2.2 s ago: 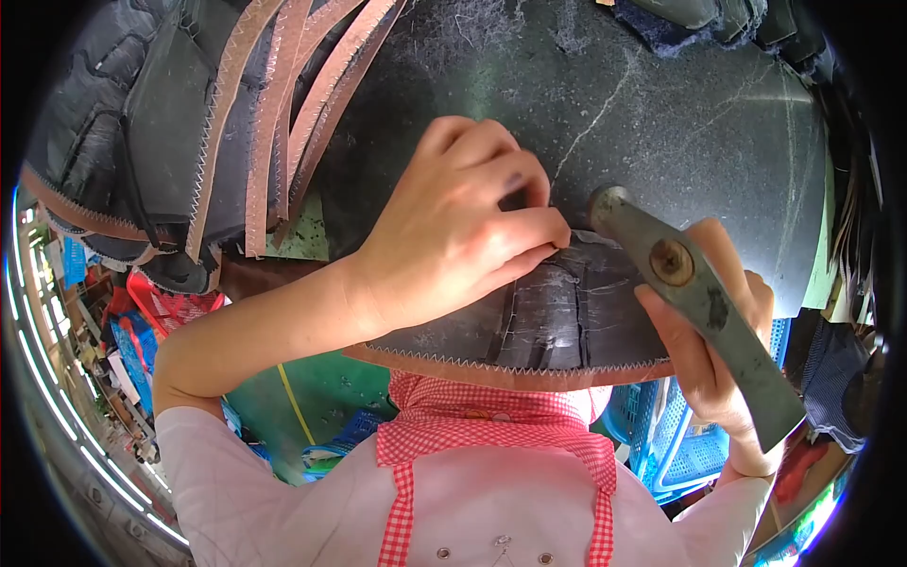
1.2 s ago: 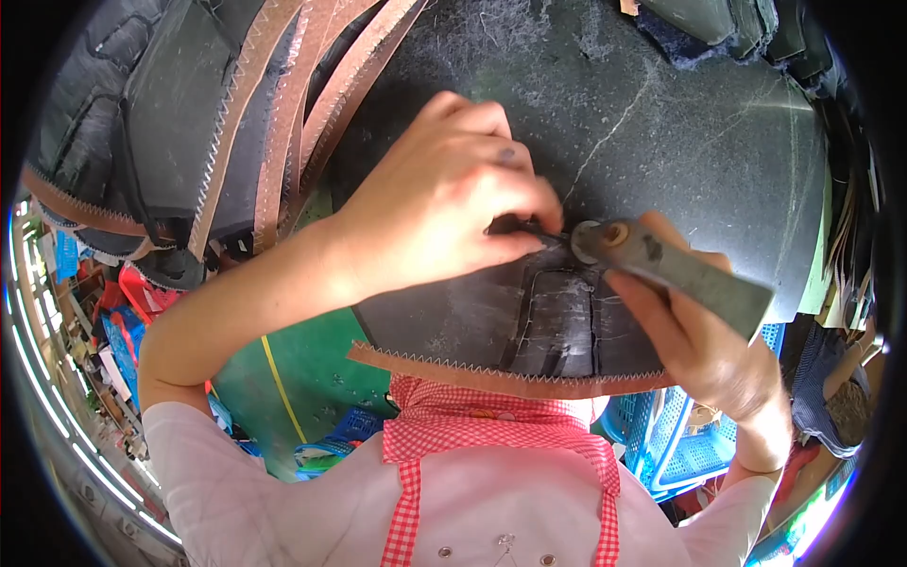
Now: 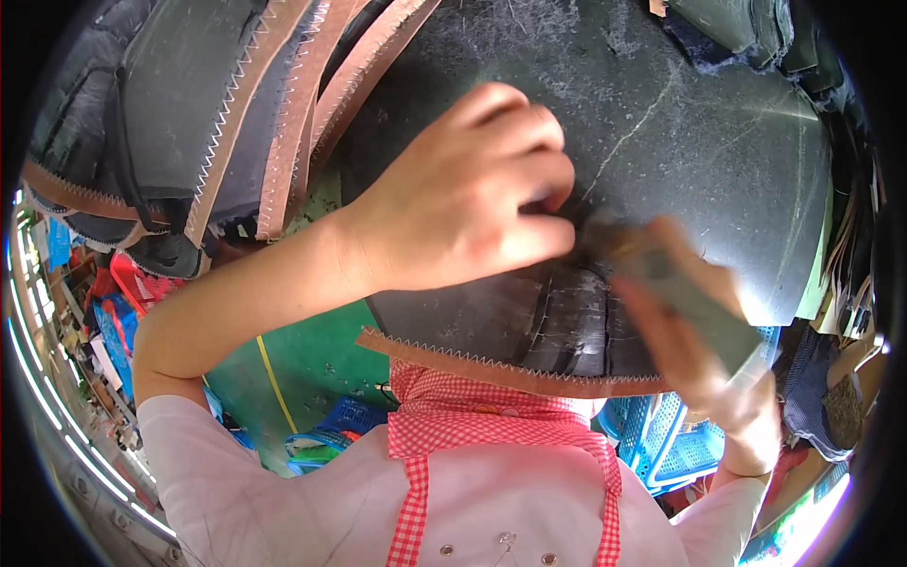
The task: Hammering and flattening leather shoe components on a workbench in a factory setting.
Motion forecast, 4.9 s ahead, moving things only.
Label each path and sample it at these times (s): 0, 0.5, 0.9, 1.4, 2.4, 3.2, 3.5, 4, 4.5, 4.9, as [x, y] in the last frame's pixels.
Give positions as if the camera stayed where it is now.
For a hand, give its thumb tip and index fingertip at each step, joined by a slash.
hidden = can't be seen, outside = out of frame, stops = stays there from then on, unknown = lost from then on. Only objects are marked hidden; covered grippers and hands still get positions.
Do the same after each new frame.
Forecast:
metal hammer with wooden handle: [666, 283] [659, 258] [619, 293] [608, 264] [697, 291] [662, 305] [688, 287] [698, 299] [676, 291] [819, 197]
black leather shoe upper with brown trim: [570, 320] [567, 314] [563, 315] [561, 314] [662, 314] [648, 314] [643, 311] [644, 313] [669, 311] [722, 335]
left hand: [525, 239]/[544, 237] [509, 245]/[529, 231] [496, 243]/[514, 227] [474, 246]/[474, 234] [583, 271]/[603, 265] [557, 264]/[576, 246] [556, 281]/[565, 254] [558, 273]/[562, 267] [566, 266]/[577, 253] [629, 329]/[700, 321]
right hand: [629, 286]/[633, 262] [618, 274]/[627, 237] [602, 284]/[610, 251] [567, 257]/[568, 229] [669, 309]/[667, 254] [633, 314]/[630, 270] [654, 300]/[656, 280] [655, 312]/[659, 268] [652, 291]/[652, 267] [783, 179]/[781, 156]

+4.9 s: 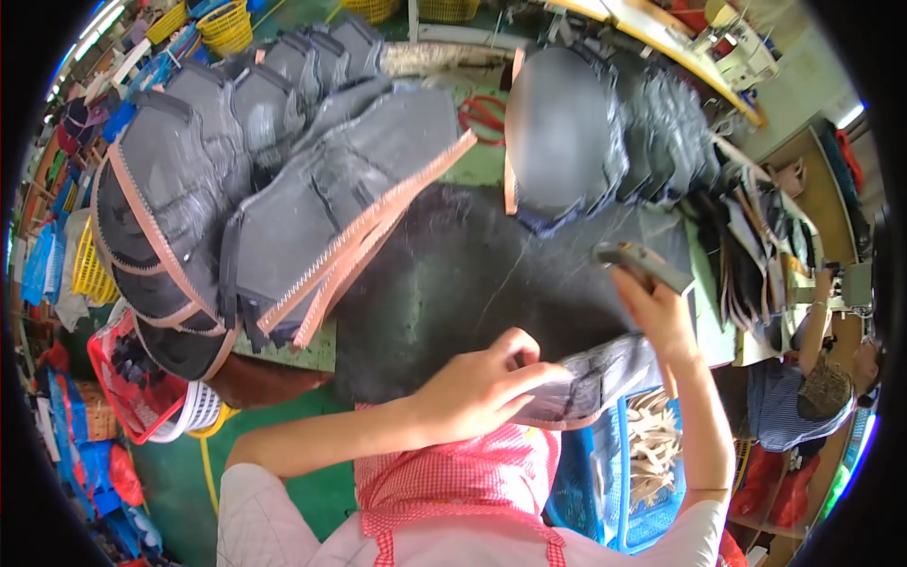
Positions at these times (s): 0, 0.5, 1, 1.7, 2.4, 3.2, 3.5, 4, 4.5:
metal hammer with wooden handle: [648, 269] [649, 166] [691, 168] [679, 245] [708, 290] [629, 345] [591, 372] [608, 341] [583, 361]
black leather shoe upper with brown trim: [588, 380] [342, 165] stops
black leather shoe upper with brown trim: [556, 135] [556, 135] [563, 186] [579, 220] [485, 393] [470, 401] [468, 402] [465, 408] [470, 410]
bunch of black leather shoe uppers: [602, 135] [602, 135] [621, 177] [621, 151] [640, 158] hidden hidden hidden hidden
left hand: [525, 399]/[564, 374] [275, 212]/[266, 161] [551, 235]/[579, 210] [615, 239]/[633, 212] [512, 373]/[521, 339] [526, 353]/[536, 343] [522, 348]/[533, 338] [512, 357]/[519, 348] [511, 367]/[517, 360]
right hand: [613, 275]/[612, 261] [631, 152]/[641, 150] [655, 166]/[667, 164] [639, 243]/[660, 238] [680, 290]/[676, 290] [594, 360]/[598, 348] [572, 377]/[573, 363] [576, 356]/[572, 324] [560, 368]/[561, 355]

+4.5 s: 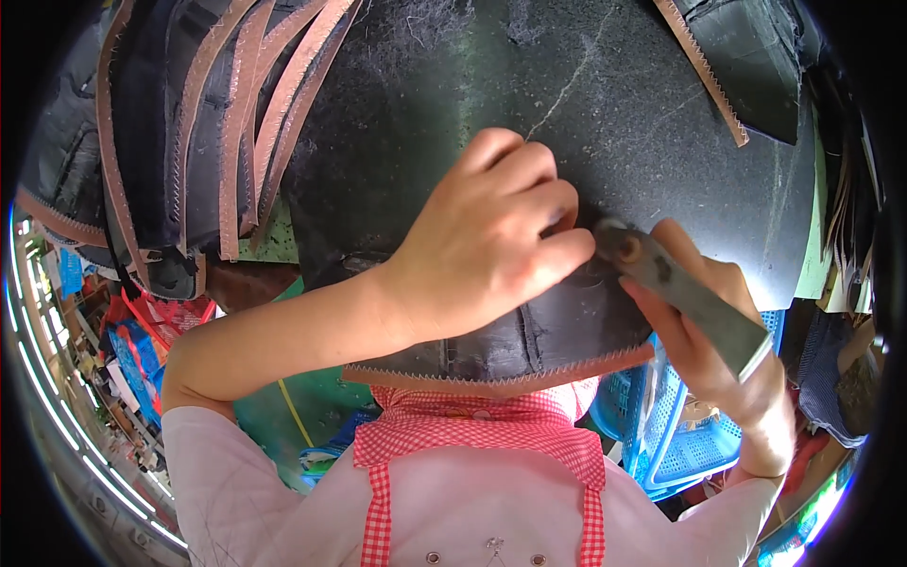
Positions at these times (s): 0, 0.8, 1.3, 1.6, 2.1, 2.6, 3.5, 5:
metal hammer with wooden handle: [670, 281] [641, 294] [670, 247] [653, 265] [611, 255] [659, 266] [583, 269] [761, 264]
black leather shoe upper with brown trim: [489, 320] [488, 323] [486, 320] [486, 319] [487, 321] [496, 323] [500, 325] [624, 313]
left hand: [556, 257]/[565, 251] [509, 265]/[525, 254] [494, 267]/[519, 257] [486, 261]/[499, 250] [474, 260]/[481, 244] [463, 273]/[470, 257] [440, 277]/[453, 264] [549, 261]/[548, 247]
right hand: [632, 282]/[638, 259] [600, 300]/[583, 255] [614, 270]/[613, 242] [588, 284]/[585, 251] [576, 272]/[558, 247] [569, 288]/[572, 257] [538, 299]/[519, 254] [702, 278]/[709, 219]

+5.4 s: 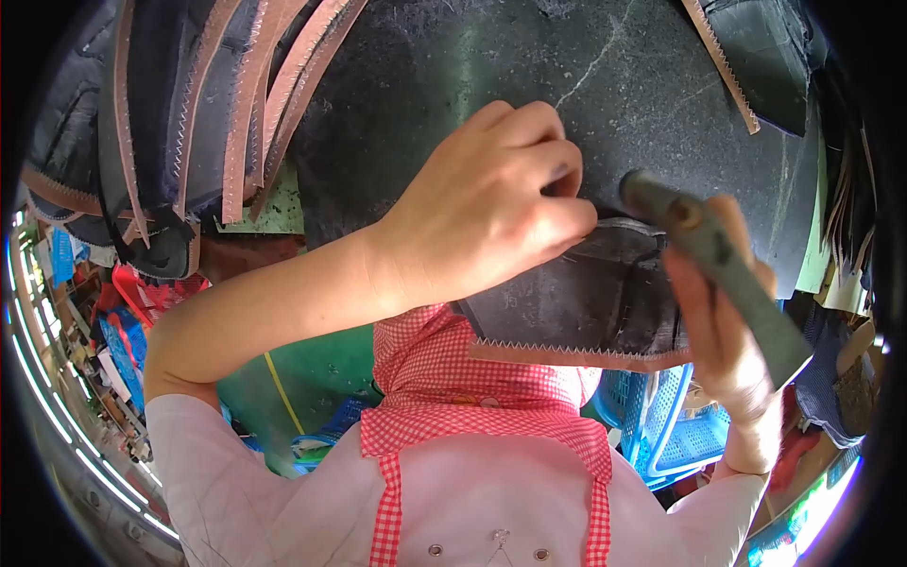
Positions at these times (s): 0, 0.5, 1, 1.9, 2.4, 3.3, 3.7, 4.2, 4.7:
metal hammer with wooden handle: [716, 255] [684, 241] [655, 232] [616, 281] [779, 114] hidden [808, 69] hidden [700, 308]
black leather shoe upper with brown trim: [638, 293] [638, 295] [617, 292] [603, 299] [652, 313] hidden hidden hidden hidden
black leather shoe upper with brown trim: [755, 57] [755, 57] [755, 57] [755, 57] [755, 57] [755, 57] [744, 76] [547, 230] [518, 277]
left hand: [560, 238]/[564, 225] [529, 233]/[546, 222] [503, 223]/[512, 204] [509, 242]/[524, 229] [565, 315]/[595, 278] unknown
right hand: [668, 266]/[672, 216] [629, 265]/[624, 223] [605, 269]/[609, 214] [590, 265]/[594, 250] [733, 106]/[722, 113] [795, 74]/[806, 72] [756, 46]/[780, 43] [846, 140]/[833, 153] [677, 302]/[685, 287]

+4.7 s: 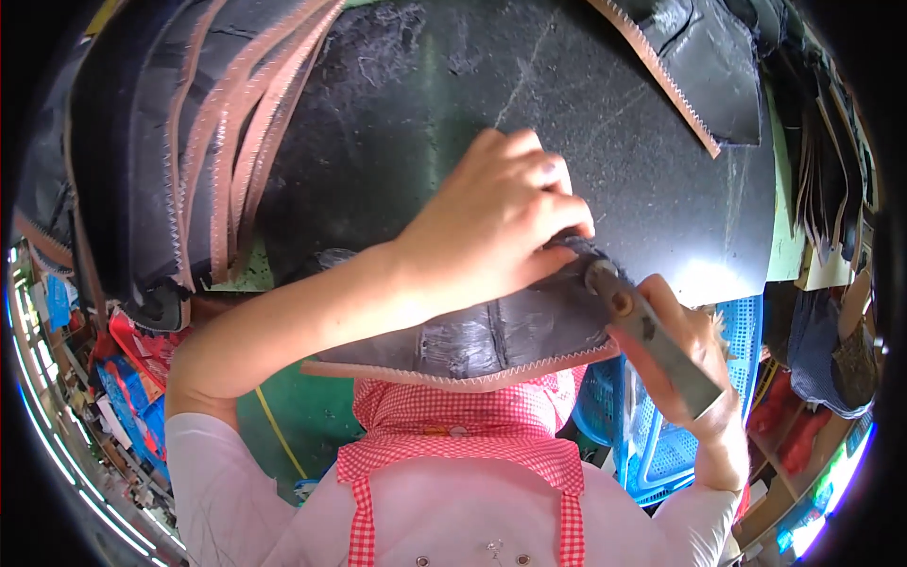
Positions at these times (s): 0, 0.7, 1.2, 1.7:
metal hammer with wooden handle: [645, 329] [641, 310] [669, 282] [636, 295]
left hand: [562, 253]/[573, 234] [545, 240]/[557, 227] [526, 264]/[541, 258] [523, 280]/[529, 274]
right hand: [620, 326]/[627, 310] [612, 307]/[618, 293] [604, 295]/[613, 269] [597, 299]/[596, 278]

